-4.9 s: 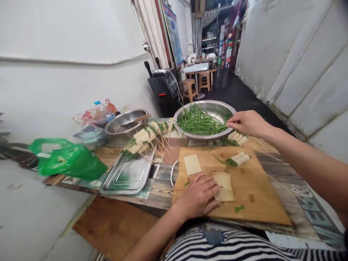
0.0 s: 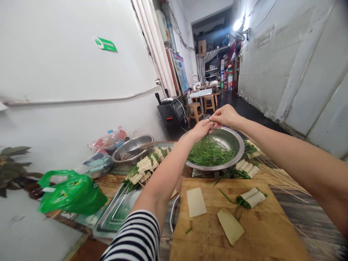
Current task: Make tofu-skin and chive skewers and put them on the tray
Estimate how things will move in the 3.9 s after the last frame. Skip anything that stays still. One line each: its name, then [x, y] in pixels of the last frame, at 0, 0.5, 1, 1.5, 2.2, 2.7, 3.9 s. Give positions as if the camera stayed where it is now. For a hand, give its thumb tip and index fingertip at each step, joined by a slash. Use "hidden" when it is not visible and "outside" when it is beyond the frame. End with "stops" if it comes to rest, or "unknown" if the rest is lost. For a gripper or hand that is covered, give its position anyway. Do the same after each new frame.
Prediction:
bunch of green chives: [210, 133] [216, 126] [208, 126] [206, 119] [219, 146] [214, 137] [211, 134]
left hand: [215, 123]/[215, 126] [205, 129]/[205, 124] [207, 126]/[212, 133] [201, 123]/[202, 127] [217, 135]/[217, 138] [213, 134]/[213, 135] [205, 141]/[204, 141]
right hand: [206, 118]/[211, 121] [214, 116]/[216, 121] [206, 116]/[211, 118] [209, 109]/[212, 114] [223, 151]/[219, 140] [211, 139]/[212, 139] [220, 130]/[219, 132]

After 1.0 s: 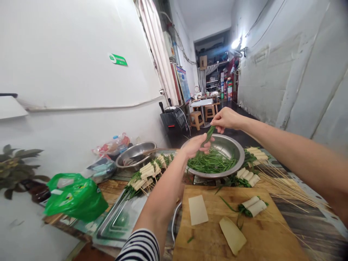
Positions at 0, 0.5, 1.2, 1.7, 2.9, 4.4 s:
bunch of green chives: [209, 135] [208, 128] [220, 154] [215, 145] [212, 143] [205, 146]
left hand: [209, 134]/[213, 141] [203, 132]/[204, 136] [218, 143]/[218, 146] [214, 142]/[215, 143] [207, 149]/[206, 149] [199, 144]/[198, 148]
right hand: [208, 125]/[212, 128] [211, 119]/[214, 124] [224, 158]/[220, 148] [212, 147]/[213, 147] [221, 139]/[220, 141] [217, 141]/[219, 142]

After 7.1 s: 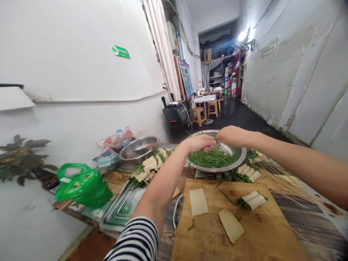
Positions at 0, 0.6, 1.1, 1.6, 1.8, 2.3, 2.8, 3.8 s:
irregular tofu-skin sheet: [231, 225] [231, 225] [231, 225] [231, 225] [231, 225] [231, 225] [227, 217] [227, 225]
bunch of green chives: [217, 141] [217, 141] [211, 160] [210, 203] [213, 220] [228, 223] [234, 229] [229, 234]
left hand: [221, 144]/[219, 148] [210, 136]/[210, 142] [209, 152]/[213, 157] [226, 198]/[219, 200] [227, 215]/[227, 218] [233, 230]/[237, 230] [238, 243]/[233, 233] [227, 233]/[229, 238]
right hand: [219, 141]/[222, 144] [222, 140]/[223, 146] [211, 175]/[210, 172] [219, 196]/[213, 190] [227, 216]/[219, 214] [237, 225]/[233, 229] [242, 237]/[238, 233] [233, 232]/[237, 242]

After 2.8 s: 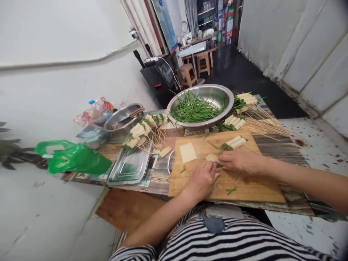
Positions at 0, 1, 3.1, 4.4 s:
bunch of green chives: [218, 166] [213, 169] hidden [218, 158]
left hand: [220, 174]/[217, 169] [212, 169]/[214, 172] [211, 166]/[209, 169] [212, 162]/[209, 163]
right hand: [224, 170]/[221, 168] [216, 167]/[220, 173] [216, 166]/[213, 166] unknown

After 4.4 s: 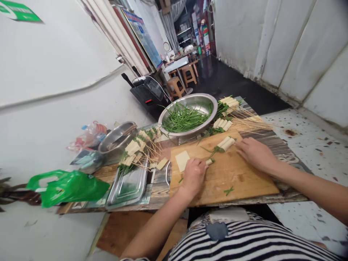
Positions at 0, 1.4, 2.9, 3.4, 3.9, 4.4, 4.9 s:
bamboo skewer with tofu-skin rolls: hidden [223, 178] [214, 166] [233, 145] [230, 145] stops
tofu-skin and chive roll: hidden [218, 173] [211, 164] [232, 144] [229, 144] stops
irregular tofu-skin sheet: [208, 162] [208, 162] [208, 160] [229, 141] [225, 142] stops
rectangular tofu-skin sheet: [183, 160] [183, 160] [183, 160] [183, 160] [183, 160] [183, 161] [190, 170]
bunch of green chives: [212, 160] [212, 160] [213, 158] [215, 154] [218, 150] stops
left hand: [208, 166]/[206, 167] [208, 164]/[209, 166] [213, 171]/[207, 166] [238, 149]/[227, 144] [176, 168]/[179, 163] [177, 177]/[181, 171] [191, 182]/[192, 176]

